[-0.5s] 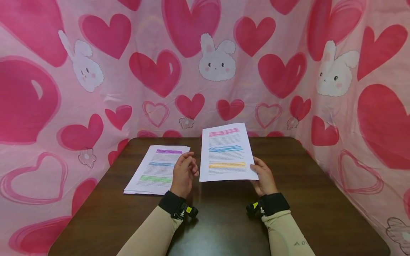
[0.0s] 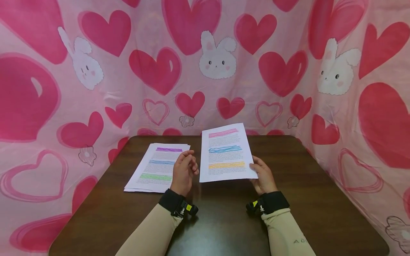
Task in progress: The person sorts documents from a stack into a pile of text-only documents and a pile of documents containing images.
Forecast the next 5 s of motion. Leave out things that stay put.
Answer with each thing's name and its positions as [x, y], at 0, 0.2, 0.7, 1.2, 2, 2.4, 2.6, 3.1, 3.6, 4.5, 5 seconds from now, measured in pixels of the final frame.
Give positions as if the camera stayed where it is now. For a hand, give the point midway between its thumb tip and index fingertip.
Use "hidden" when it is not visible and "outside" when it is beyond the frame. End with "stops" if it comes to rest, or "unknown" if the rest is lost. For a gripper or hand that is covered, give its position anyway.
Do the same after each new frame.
text sheet with pink, blue and orange highlights: [226, 151] [225, 152] [224, 156] [224, 158] [224, 164] [224, 165] [224, 166] stops
left hand: [190, 153] [190, 154] [189, 153] [189, 154] [189, 154] [188, 153] [188, 154] [189, 154] [189, 154] [145, 165] [142, 170]
right hand: [249, 158] [248, 160] [246, 161] [245, 163] [244, 167] [244, 167] [244, 168] [246, 169] [250, 169] [248, 166] [249, 165]

